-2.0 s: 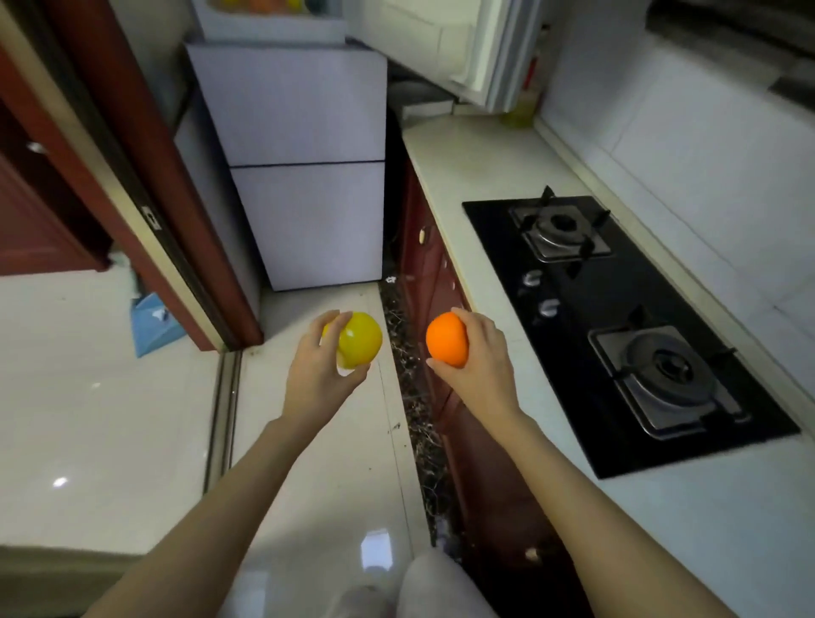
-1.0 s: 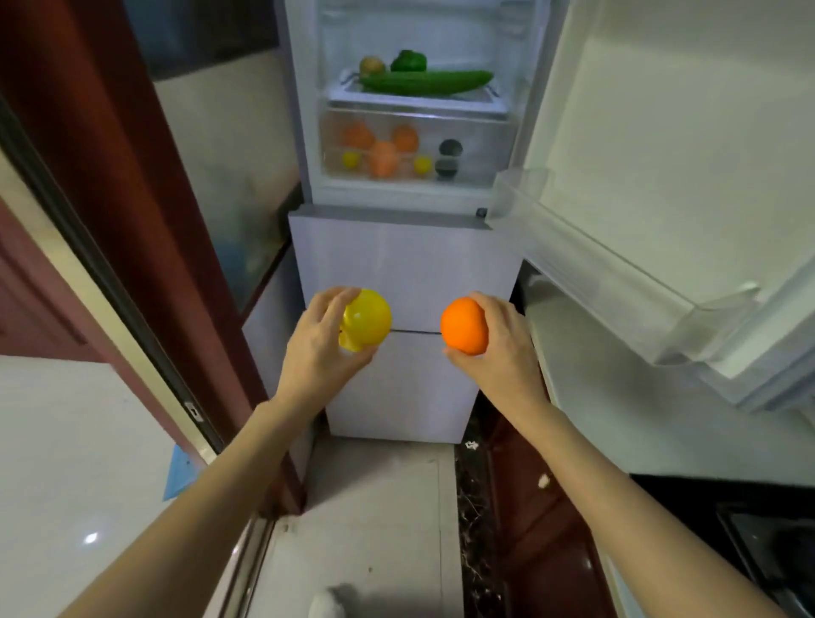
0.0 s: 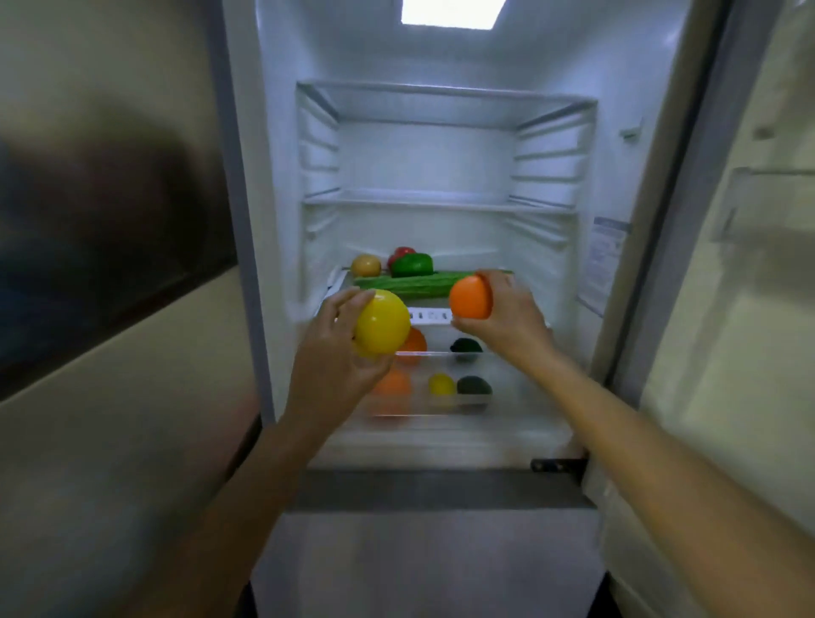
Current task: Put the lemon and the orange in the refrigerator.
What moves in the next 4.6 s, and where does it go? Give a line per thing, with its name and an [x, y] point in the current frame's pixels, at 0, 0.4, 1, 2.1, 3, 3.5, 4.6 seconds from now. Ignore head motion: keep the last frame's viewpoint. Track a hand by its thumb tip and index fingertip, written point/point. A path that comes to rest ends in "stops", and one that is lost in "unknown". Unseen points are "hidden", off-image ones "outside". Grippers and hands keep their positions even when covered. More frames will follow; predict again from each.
large round yellow lemon: [379, 322] [424, 322] [437, 334] [494, 346] [490, 365] [482, 324] [482, 324]
orange: [471, 298] [491, 325] [507, 369] [507, 396] stops
left hand: [394, 355]/[372, 292] [432, 338]/[419, 282] [431, 345]/[422, 292] [493, 351]/[515, 310] [497, 354]/[513, 338] [439, 329]/[435, 304] [386, 410]/[375, 356]
right hand: [453, 320]/[476, 271] [474, 344]/[493, 308] [503, 369]/[506, 368] [537, 315]/[539, 295] [551, 350]/[542, 318] [478, 334]/[484, 309] [450, 395]/[474, 350]

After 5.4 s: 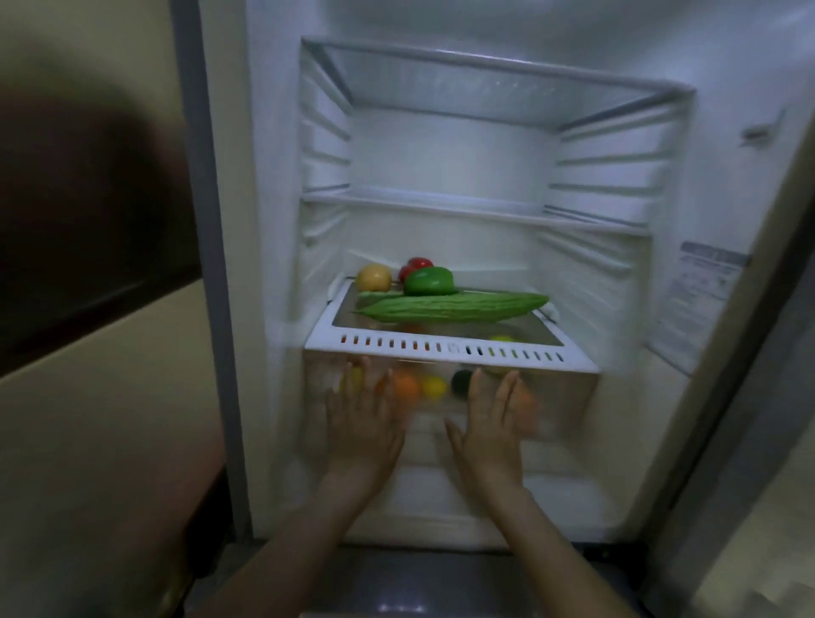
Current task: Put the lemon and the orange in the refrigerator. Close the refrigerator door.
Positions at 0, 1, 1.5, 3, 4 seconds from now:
clear plastic crisper drawer: [443, 401] [448, 424] stops
refrigerator door with clear shelves: [774, 542] [774, 542] [774, 542] outside outside
left hand: [394, 439]/[383, 384] outside/[297, 584] outside unknown
right hand: [447, 415]/[484, 369] [424, 600]/[428, 567] outside unknown

